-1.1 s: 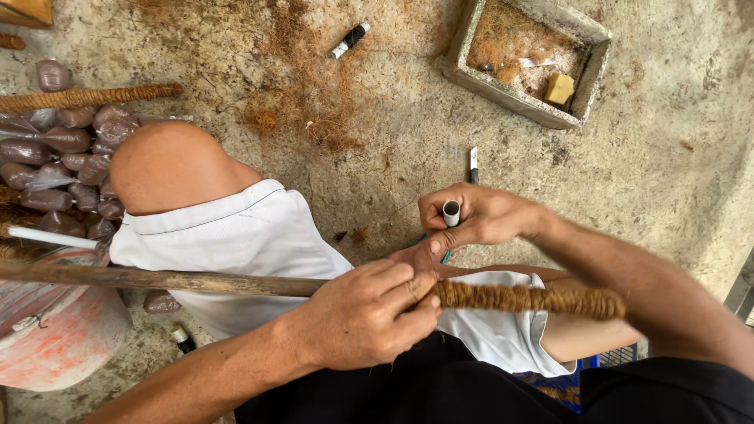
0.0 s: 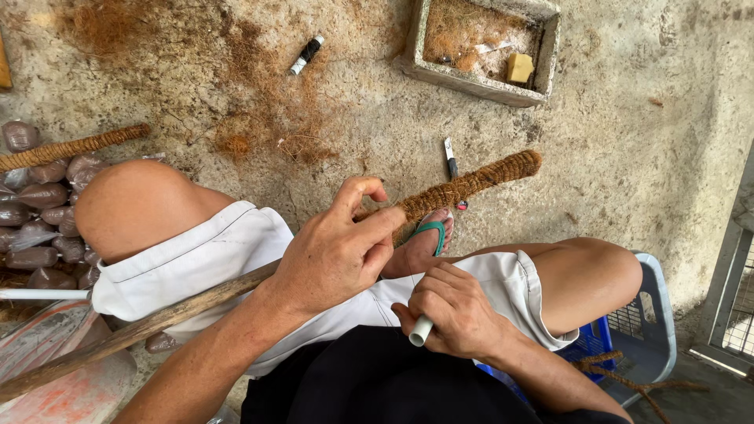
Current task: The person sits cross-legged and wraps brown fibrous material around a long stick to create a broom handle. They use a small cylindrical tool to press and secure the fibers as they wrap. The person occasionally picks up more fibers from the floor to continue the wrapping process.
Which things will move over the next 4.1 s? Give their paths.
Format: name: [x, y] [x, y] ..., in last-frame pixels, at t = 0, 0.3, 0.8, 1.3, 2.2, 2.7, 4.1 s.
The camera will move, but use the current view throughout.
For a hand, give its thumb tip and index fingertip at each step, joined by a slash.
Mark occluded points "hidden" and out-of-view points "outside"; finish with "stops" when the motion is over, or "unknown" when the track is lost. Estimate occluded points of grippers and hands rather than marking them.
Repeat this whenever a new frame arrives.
wooden broom with fiber-wrapped handle: [269, 274] [268, 274] [280, 293] [269, 301] [298, 253] [305, 253] [279, 300]
small white tube thread spool: [423, 326] [412, 345] [430, 265] [416, 216] [439, 280] [426, 281] [415, 264]
left hand: [386, 236]/[393, 221] [391, 236]/[377, 238] [401, 291]/[387, 288] [402, 304]/[385, 302] [380, 239]/[360, 227] [373, 242]/[357, 224] [390, 289]/[381, 290]
right hand: [396, 308]/[419, 307] [417, 336]/[413, 323] [416, 258]/[428, 252] [402, 257]/[425, 236] [404, 271]/[418, 277] [391, 280]/[416, 281] [411, 267]/[414, 254]

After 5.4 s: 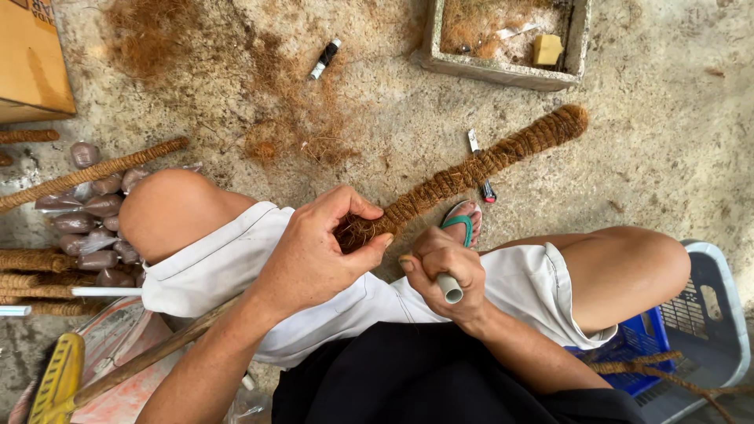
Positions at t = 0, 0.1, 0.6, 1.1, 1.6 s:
wooden broom with fiber-wrapped handle: [346, 238] [349, 239] [341, 260] [334, 265] [350, 264]
small white tube thread spool: [449, 286] [443, 288] [442, 263] [440, 252] [442, 264]
left hand: [385, 242]/[369, 220] [389, 237]/[370, 216] [395, 243]/[388, 242] [400, 266]/[389, 197] [406, 261]/[393, 214]
right hand: [402, 259]/[431, 274] [398, 257]/[427, 273] [409, 245]/[422, 226] [399, 238]/[405, 253] [405, 250]/[403, 247]

